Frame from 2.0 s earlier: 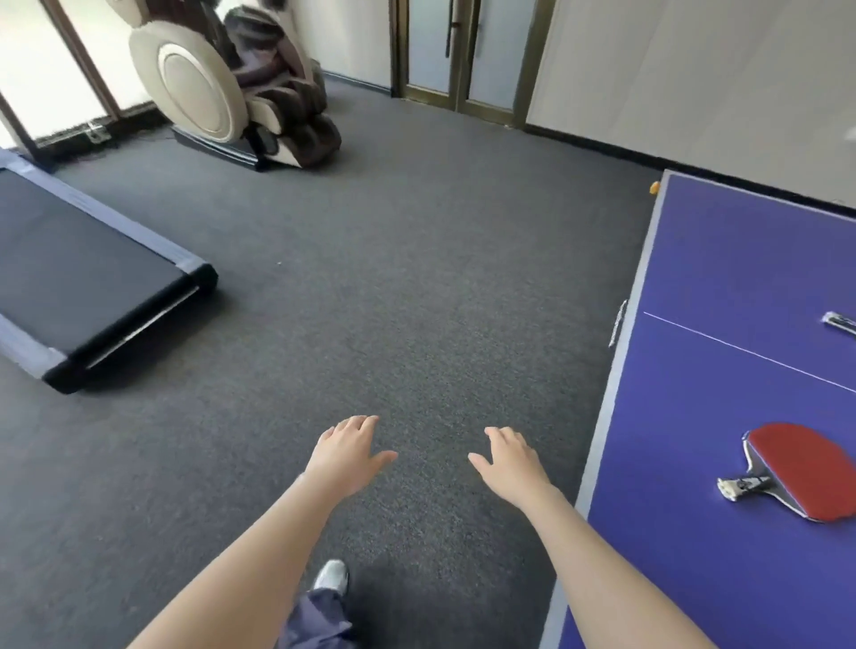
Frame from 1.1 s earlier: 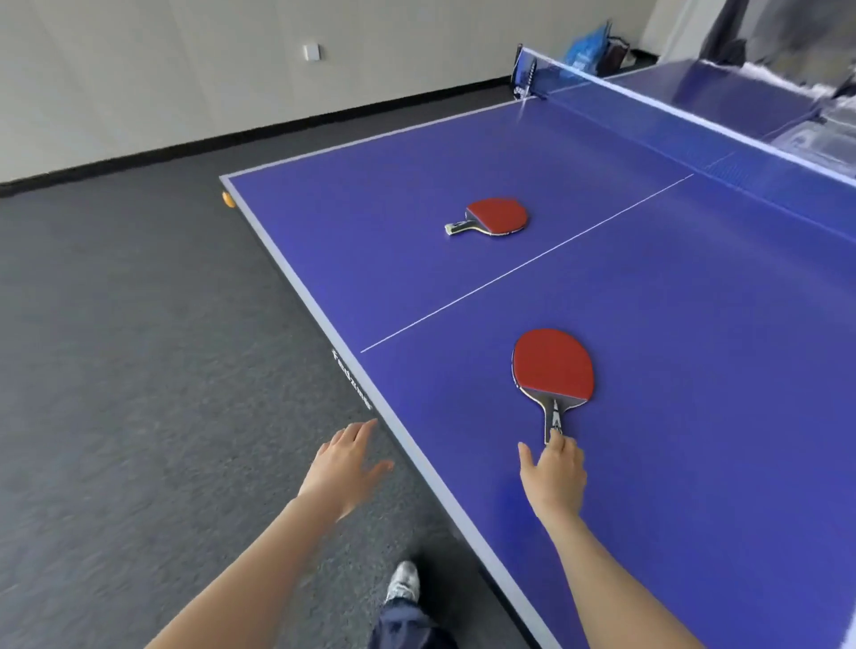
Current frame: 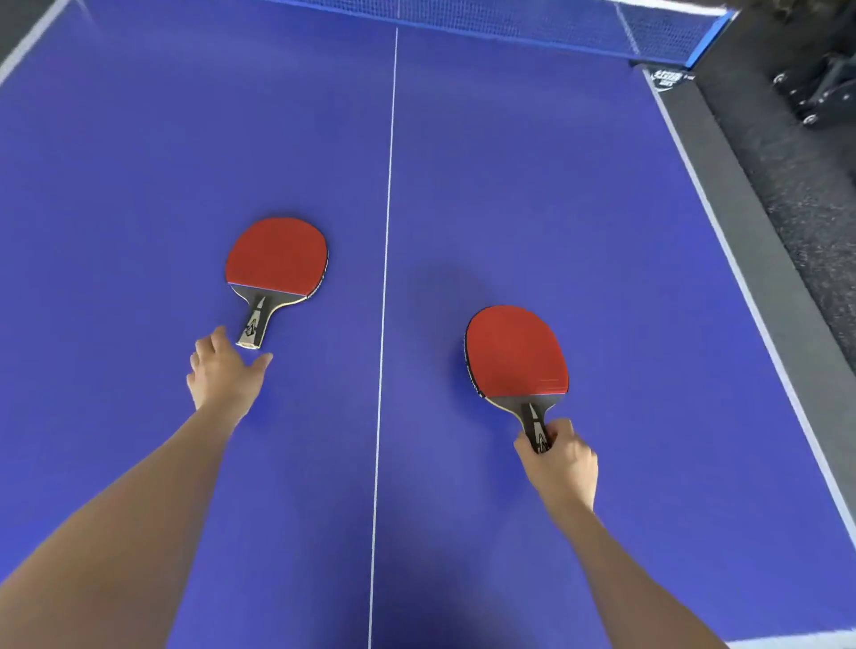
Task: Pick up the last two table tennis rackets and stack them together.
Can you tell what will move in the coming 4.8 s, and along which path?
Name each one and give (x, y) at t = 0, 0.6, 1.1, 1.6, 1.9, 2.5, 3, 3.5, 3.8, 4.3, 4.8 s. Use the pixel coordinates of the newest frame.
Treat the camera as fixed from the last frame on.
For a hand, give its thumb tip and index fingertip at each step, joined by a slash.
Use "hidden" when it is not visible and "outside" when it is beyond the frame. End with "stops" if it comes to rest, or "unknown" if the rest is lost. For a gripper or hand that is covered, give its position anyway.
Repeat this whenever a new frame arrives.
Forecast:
red table tennis racket: (518, 364) (543, 348) (628, 431) (582, 512) (529, 500) (509, 502) (673, 615) outside outside outside outside
red table tennis racket: (274, 266) (292, 262) (491, 415) (511, 517) (497, 533) (519, 524) (691, 645) outside outside outside outside
left hand: (268, 356)/(219, 334) (302, 314)/(296, 332) (490, 504)/(480, 515) (540, 586)/(533, 600) (500, 566)/(528, 594) (538, 592)/(513, 579) outside outside outside outside outside
right hand: (525, 435)/(545, 447) (536, 424)/(554, 439) (602, 521)/(623, 542) (584, 608)/(605, 622) (526, 587)/(551, 600) (567, 564)/(564, 560) outside/(705, 639) outside outside outside outside

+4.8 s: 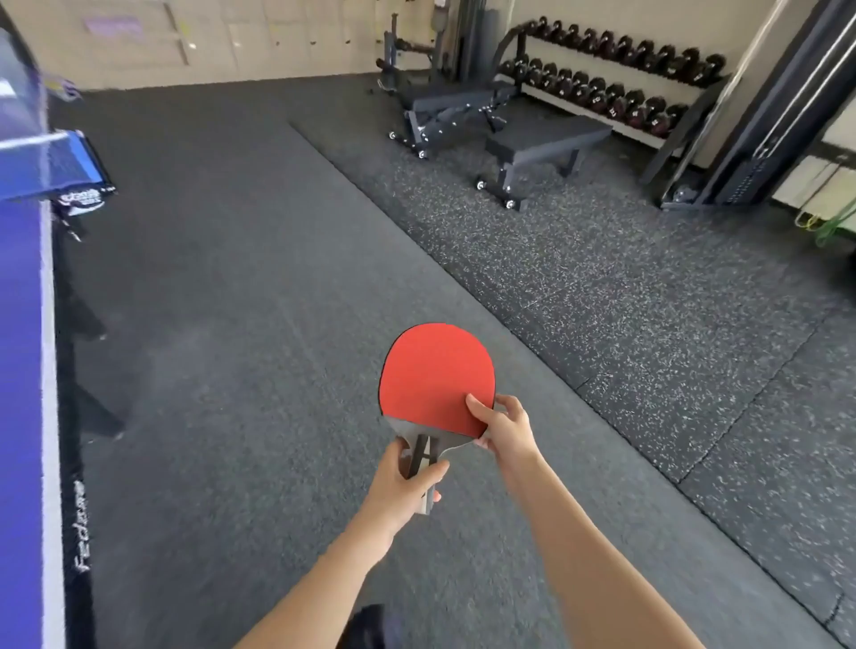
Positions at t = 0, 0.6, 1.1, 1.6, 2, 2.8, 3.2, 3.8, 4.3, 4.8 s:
red table tennis racket: (436, 388) (336, 215) (303, 148) (228, 121) (169, 93) (60, 81) outside outside outside outside
red table tennis racket: (435, 393) (337, 222) (304, 154) (230, 127) (171, 98) (63, 86) outside outside outside outside
left hand: (445, 465)/(431, 455) (354, 252)/(344, 255) (324, 172)/(315, 175) (252, 140)/(245, 143) (194, 111)/(187, 114) (94, 88)/(89, 94) (30, 88)/(27, 95) outside outside outside/(3, 163)
right hand: (466, 397)/(481, 396) (357, 221)/(370, 226) (318, 148)/(327, 155) (240, 120)/(248, 127) (182, 91)/(189, 97) (67, 74)/(73, 81) outside/(6, 81) outside outside outside

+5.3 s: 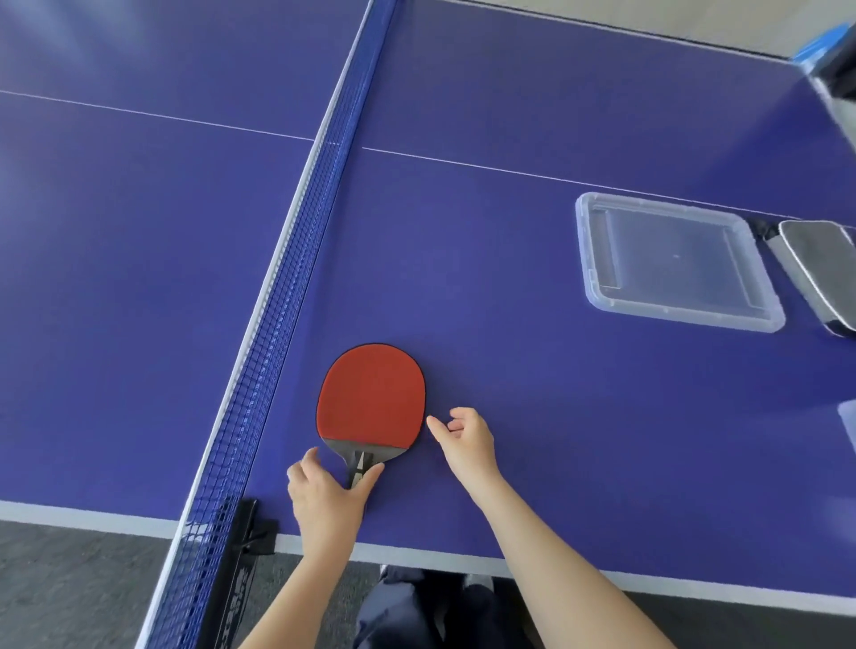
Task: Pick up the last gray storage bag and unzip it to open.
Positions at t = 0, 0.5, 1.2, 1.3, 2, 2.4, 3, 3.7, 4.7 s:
gray zippered storage bag: (821, 273) (821, 273) (821, 273) (821, 273) (821, 273) (821, 273) (827, 282) outside (771, 627)
left hand: (380, 472)/(321, 456) (581, 479)/(548, 400) outside outside outside outside (836, 275)/(778, 271) outside outside/(750, 648)
right hand: (430, 417)/(449, 410) (637, 485)/(663, 445) outside outside outside outside outside outside outside

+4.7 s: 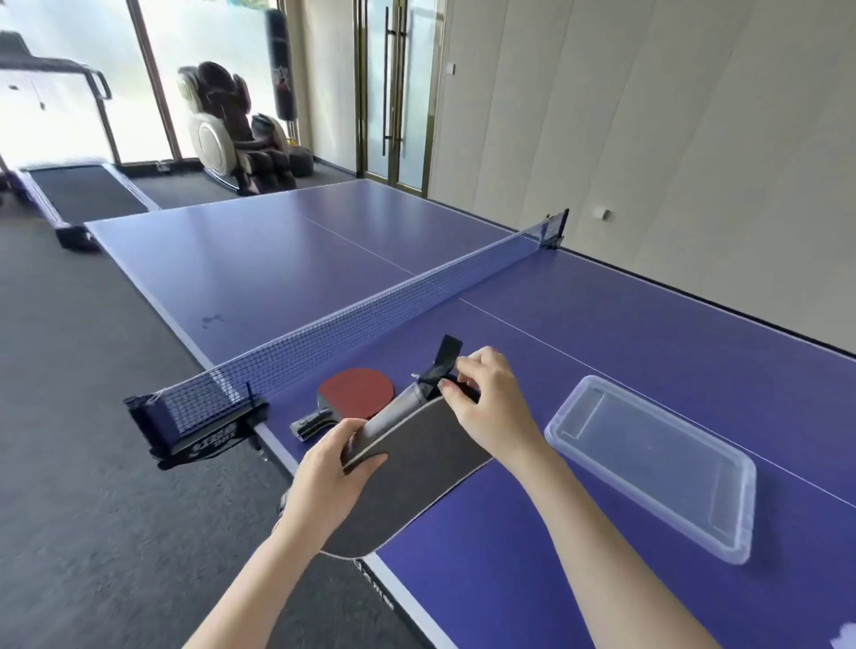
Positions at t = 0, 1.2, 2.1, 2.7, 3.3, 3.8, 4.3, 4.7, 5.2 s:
gray zippered storage bag: (399, 466) (419, 333) (474, 314) (484, 317) (460, 417) (462, 441) (450, 502) stops
left hand: (383, 458)/(372, 434) (409, 313)/(405, 303) (450, 292)/(445, 293) (460, 311)/(452, 321) (458, 386)/(439, 371) (473, 415)/(474, 387) (389, 433)/(405, 422) (394, 433)/(398, 410) (354, 383)/(336, 369)
right hand: (442, 381)/(439, 373) (509, 350)/(506, 344) (487, 416)/(487, 409) (439, 379)/(443, 389) (508, 420)/(490, 424) (499, 444)/(484, 464) (555, 579)/(552, 586) (545, 576)/(568, 585) (380, 399)/(397, 399)

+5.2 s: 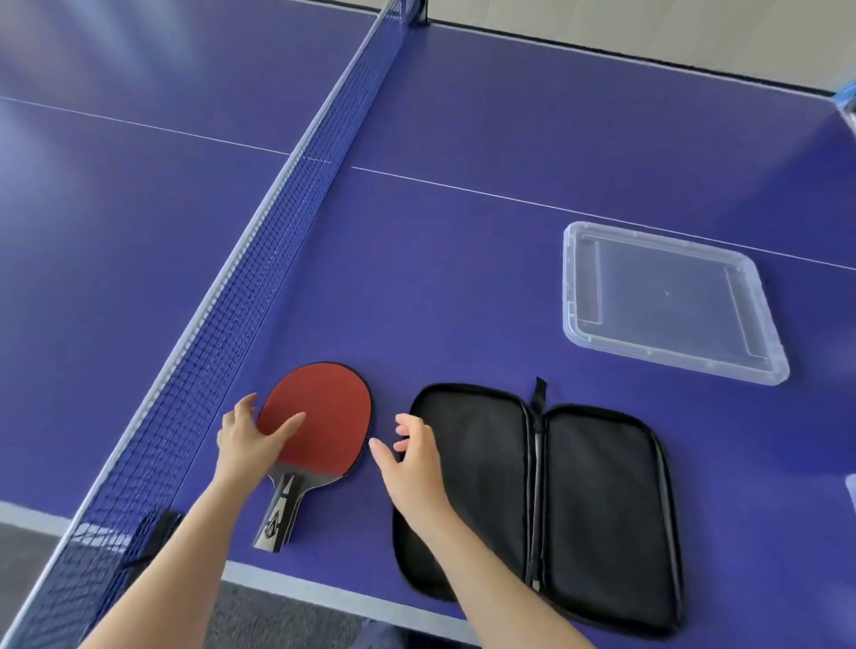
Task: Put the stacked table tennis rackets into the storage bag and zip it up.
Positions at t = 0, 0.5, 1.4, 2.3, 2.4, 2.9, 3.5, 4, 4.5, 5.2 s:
red table tennis racket: (312, 428) (312, 425) (610, 494) (630, 492) (630, 492) (630, 492) hidden hidden hidden hidden
red table tennis racket: (316, 432) (317, 430) (603, 497) (614, 493) (614, 493) hidden hidden hidden hidden hidden
gray zippered storage bag: (538, 504) (538, 504) (538, 504) (538, 504) (538, 504) (598, 519) (619, 520) (621, 522) (652, 495) (570, 400)
left hand: (306, 414)/(256, 398) (303, 425)/(264, 400) (569, 495)/(542, 455) (454, 491)/(408, 475) (423, 508)/(379, 506) (582, 574)/(593, 548) (578, 505)/(541, 476) (609, 484)/(571, 471) (627, 450)/(578, 425) (547, 389)/(484, 413)
right hand: (375, 438)/(393, 414) (336, 435)/(377, 408) (636, 511)/(664, 487) (675, 511)/(690, 490) (684, 521)/(697, 501) (645, 493)/(631, 480) (678, 530)/(690, 519) (674, 533)/(666, 508) (718, 481)/(708, 458) (627, 499)/(620, 524)

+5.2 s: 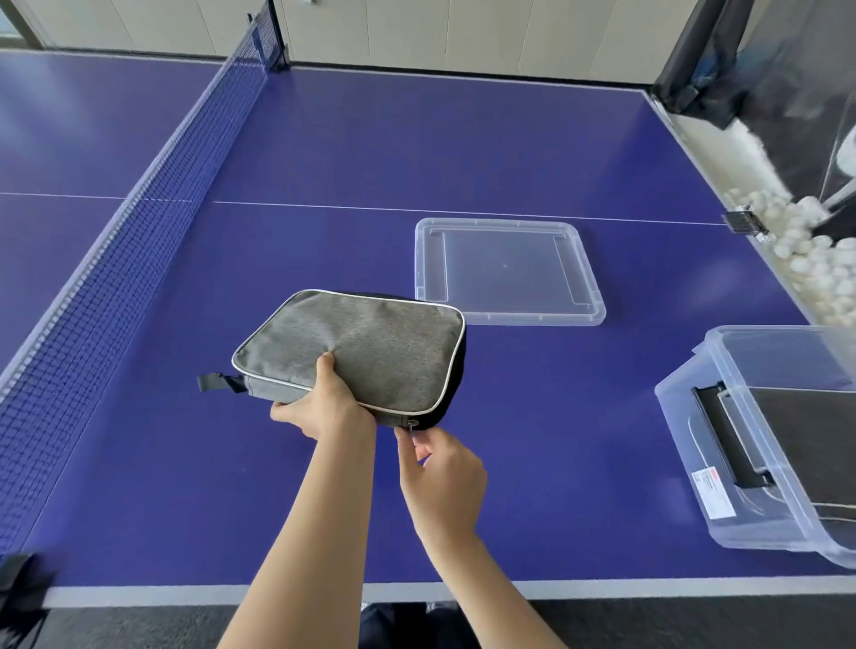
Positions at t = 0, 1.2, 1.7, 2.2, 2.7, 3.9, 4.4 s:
gray zippered storage bag: (354, 356) (415, 433) (391, 461) (384, 464) (387, 438) (634, 496) outside
left hand: (332, 350)/(295, 386) (393, 393)/(372, 351) (391, 437)/(388, 373) (402, 442)/(407, 381) (379, 408)/(366, 361) (622, 439)/(596, 387) outside
right hand: (403, 426)/(410, 451) (526, 353)/(515, 356) (503, 345)/(494, 345) (447, 342)/(440, 337) (460, 373)/(483, 346) (704, 483)/(745, 445) outside

